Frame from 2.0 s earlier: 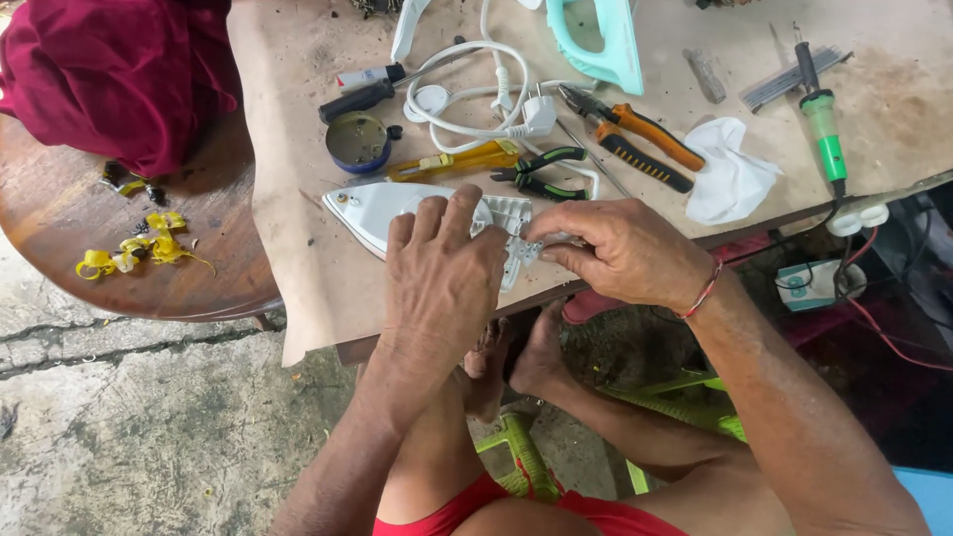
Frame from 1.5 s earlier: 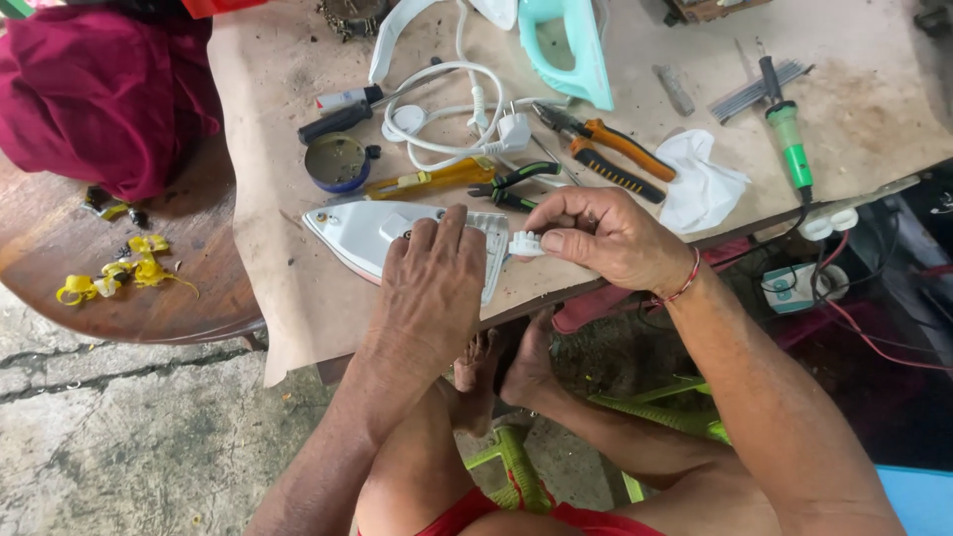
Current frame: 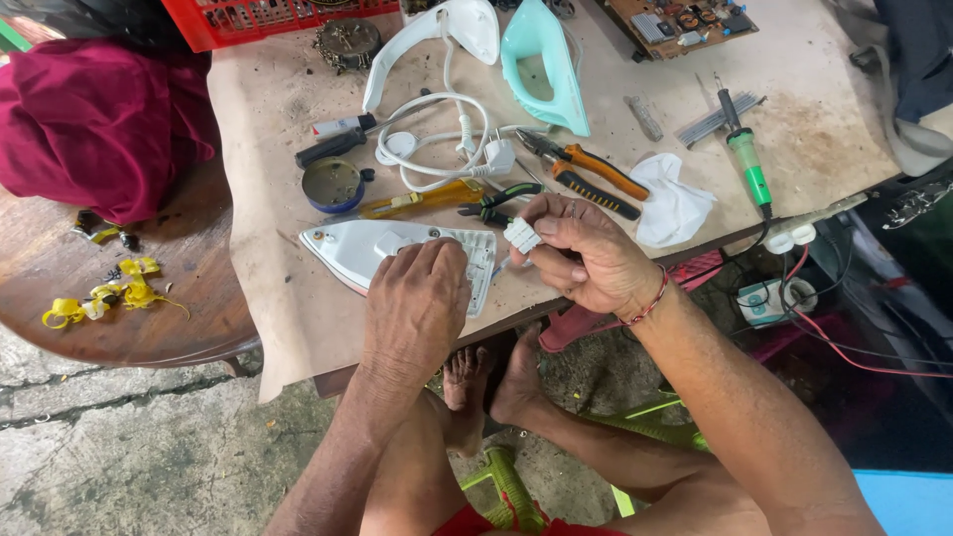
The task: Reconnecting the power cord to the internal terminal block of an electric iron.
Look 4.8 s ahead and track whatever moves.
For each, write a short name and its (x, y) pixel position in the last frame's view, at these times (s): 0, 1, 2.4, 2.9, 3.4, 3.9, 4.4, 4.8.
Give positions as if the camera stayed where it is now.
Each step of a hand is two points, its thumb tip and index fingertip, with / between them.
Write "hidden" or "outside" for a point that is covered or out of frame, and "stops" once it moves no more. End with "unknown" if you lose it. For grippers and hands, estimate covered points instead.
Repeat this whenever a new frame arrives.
small white terminal block: (521, 235) (506, 242) (495, 278) (497, 265) (544, 215) (560, 189) (556, 194) (527, 212)
left hand: (453, 274)/(457, 272) (445, 281)/(433, 288) (456, 278)/(457, 276) (454, 284)/(450, 280) (452, 285)/(447, 282) (449, 288)/(445, 280) (447, 293)/(442, 283) (443, 294)/(437, 286)
right hand: (539, 226)/(521, 221) (522, 233)/(500, 225) (510, 268)/(491, 264) (512, 261)/(495, 256) (557, 215)/(538, 200) (553, 202)/(541, 182) (553, 209)/(538, 186) (533, 221)/(518, 203)

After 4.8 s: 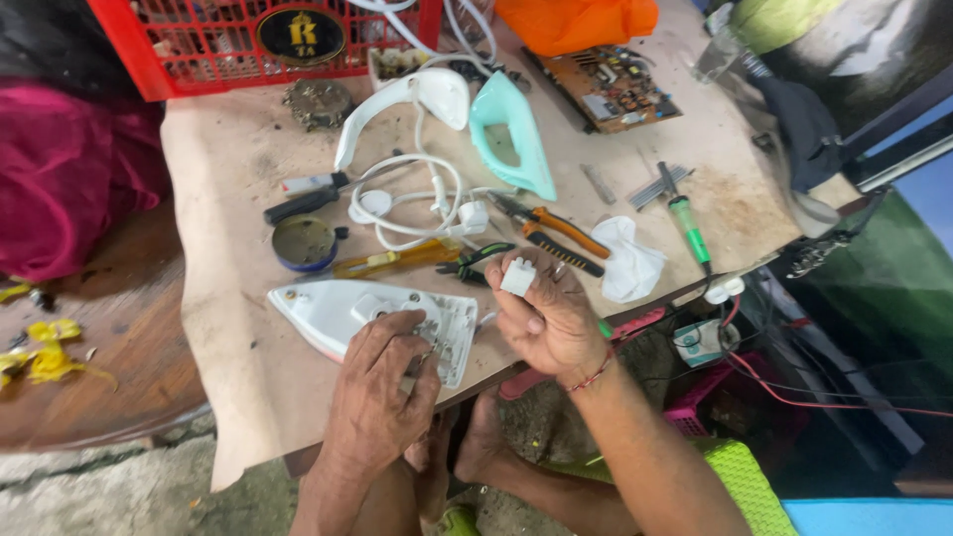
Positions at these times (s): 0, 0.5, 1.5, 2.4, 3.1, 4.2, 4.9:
small white terminal block: (518, 277) (461, 332) (441, 341) (444, 356) (441, 350) (391, 312) (377, 289)
white electric iron body: (372, 320) (380, 320) (376, 319) (368, 313) (366, 311) (370, 307) (362, 289)
left hand: (429, 357)/(424, 349) (426, 357)/(425, 356) (427, 355)/(423, 350) (427, 352)/(423, 345) (429, 350)/(425, 343) (355, 287)/(362, 289) (332, 259)/(336, 277)
right hand: (524, 286)/(508, 268) (471, 324)/(452, 320) (473, 332)/(446, 334) (457, 354)/(442, 334) (457, 348)/(436, 332) (399, 300)/(377, 293) (373, 274)/(362, 277)

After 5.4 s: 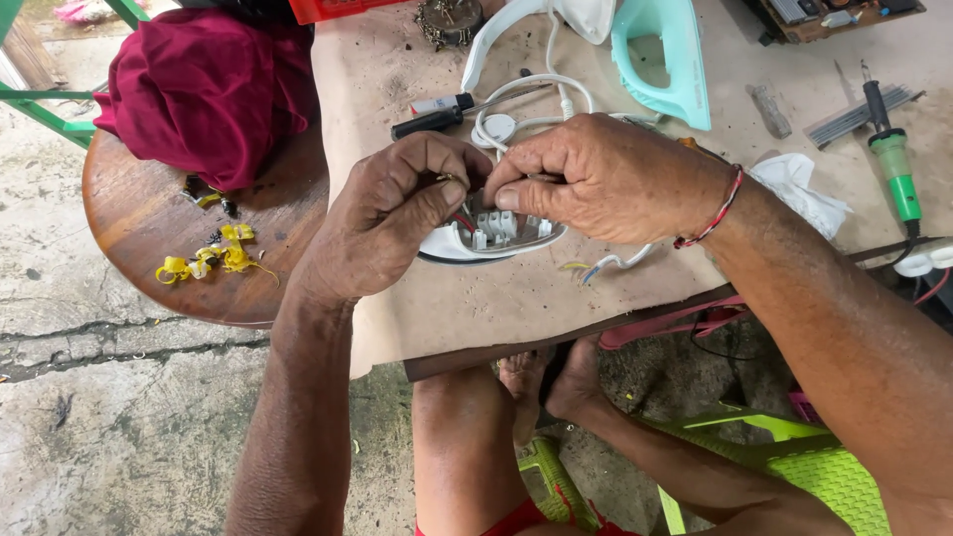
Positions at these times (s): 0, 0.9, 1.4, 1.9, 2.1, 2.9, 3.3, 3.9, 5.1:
small white terminal block: (497, 223) (504, 230) (498, 238) (492, 249) (492, 247) (482, 248) (481, 252) (489, 252) (562, 274)
white electric iron body: (482, 217) (477, 223) (473, 227) (469, 233) (470, 233) (462, 236) (460, 239) (466, 240) (486, 254)
left hand: (458, 184)/(462, 197) (456, 190)/(463, 203) (454, 193)/(461, 207) (442, 200)/(453, 209) (443, 199)/(448, 210) (440, 200)/(448, 208) (439, 201)/(443, 210) (445, 204)/(451, 207) (503, 284)/(511, 279)
right hand: (497, 200)/(495, 208) (515, 213)/(499, 212) (514, 225)/(486, 216) (526, 263)/(477, 225) (513, 290)/(483, 224) (500, 246)/(476, 227) (502, 263)/(474, 232) (504, 260)/(484, 227) (577, 278)/(557, 256)

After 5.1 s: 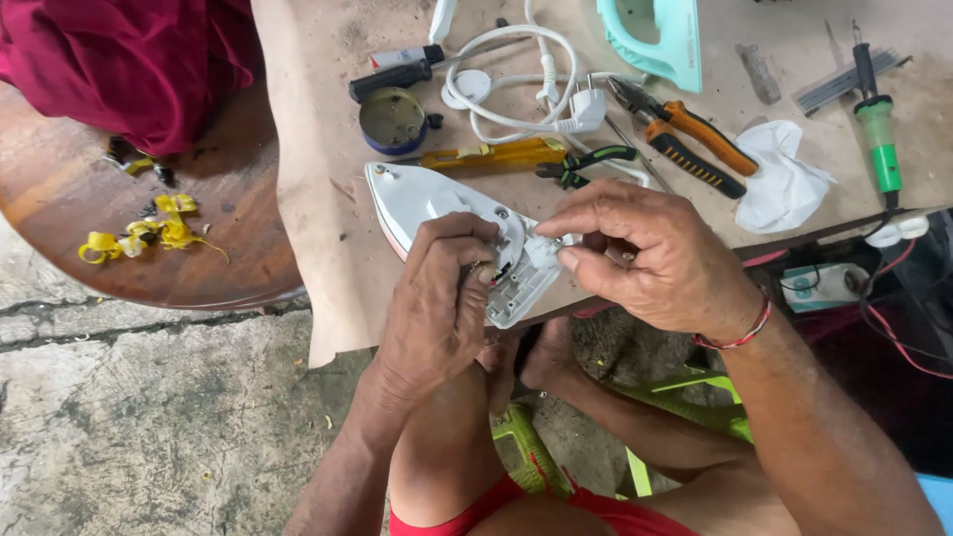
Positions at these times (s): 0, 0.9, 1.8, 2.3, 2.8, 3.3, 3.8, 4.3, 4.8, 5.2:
small white terminal block: (543, 252) (553, 268) (567, 272) (557, 272) (550, 271) (543, 267) (539, 267) (555, 268) (519, 271) (512, 275)
left hand: (479, 265)/(488, 259) (508, 290)/(516, 250) (566, 285)/(551, 252) (552, 283)/(544, 247) (557, 285)/(538, 249) (522, 299)/(518, 250) (517, 280)/(502, 270) (498, 262)/(510, 264) (483, 280)/(502, 278) (495, 290)/(498, 277)
right hand: (560, 256)/(538, 232) (567, 269)/(554, 254) (579, 255)/(566, 250) (576, 259)/(560, 250) (573, 259)/(553, 251) (560, 272)/(538, 247) (553, 274)/(539, 248) (575, 266)/(562, 251) (532, 267)/(517, 257) (529, 266)/(512, 257)

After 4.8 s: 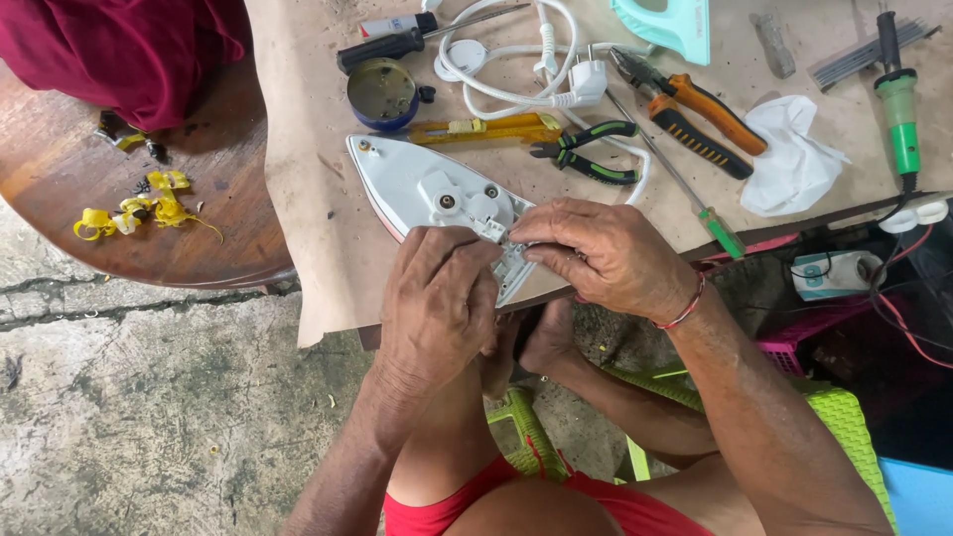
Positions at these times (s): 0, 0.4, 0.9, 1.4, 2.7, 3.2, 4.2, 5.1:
small white terminal block: (514, 250) (507, 254) (502, 266) (504, 260) (504, 271) (504, 271) hidden hidden
left hand: (476, 259)/(496, 258) (488, 270)/(492, 256) (479, 268)/(489, 259) (484, 260)/(486, 261) (498, 280)/(489, 268) (507, 285)/(493, 271) (508, 275)/(488, 260) (516, 265)/(504, 261)
right hand: (527, 246)/(511, 236) (524, 245)/(506, 236) (519, 248)/(501, 237) (524, 240)/(507, 235) (519, 256)/(505, 252) (519, 260)/(509, 254) (690, 340)/(641, 335) (564, 279)/(555, 259)

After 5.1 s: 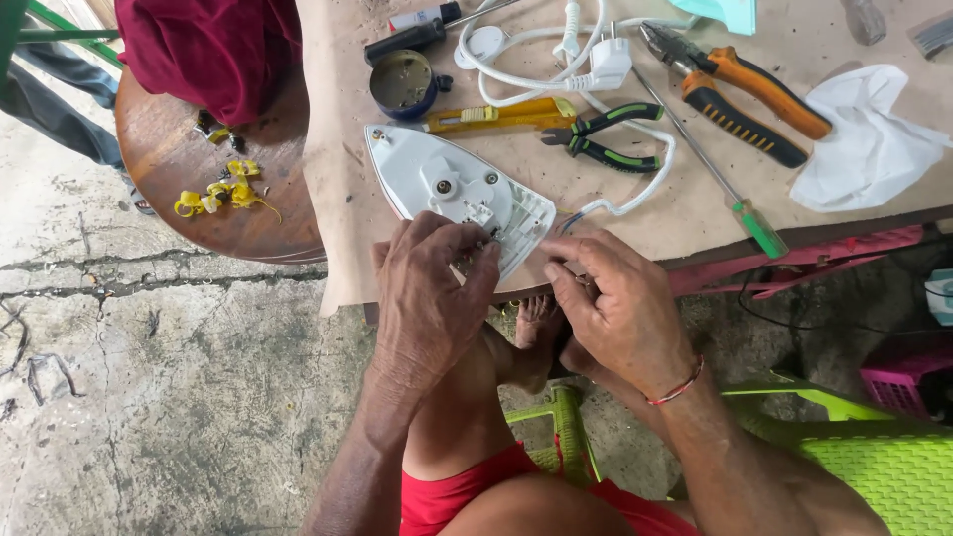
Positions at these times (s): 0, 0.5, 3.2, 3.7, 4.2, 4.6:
small white terminal block: hidden (489, 256) (643, 340) (645, 354) (637, 357) (630, 352)
left hand: (497, 247)/(490, 244) (474, 240)/(489, 244) (626, 351)/(651, 319) (628, 365)/(656, 332) (621, 364)/(653, 343) (613, 359)/(648, 337)
right hand: (548, 265)/(539, 244) (492, 264)/(481, 224) unknown

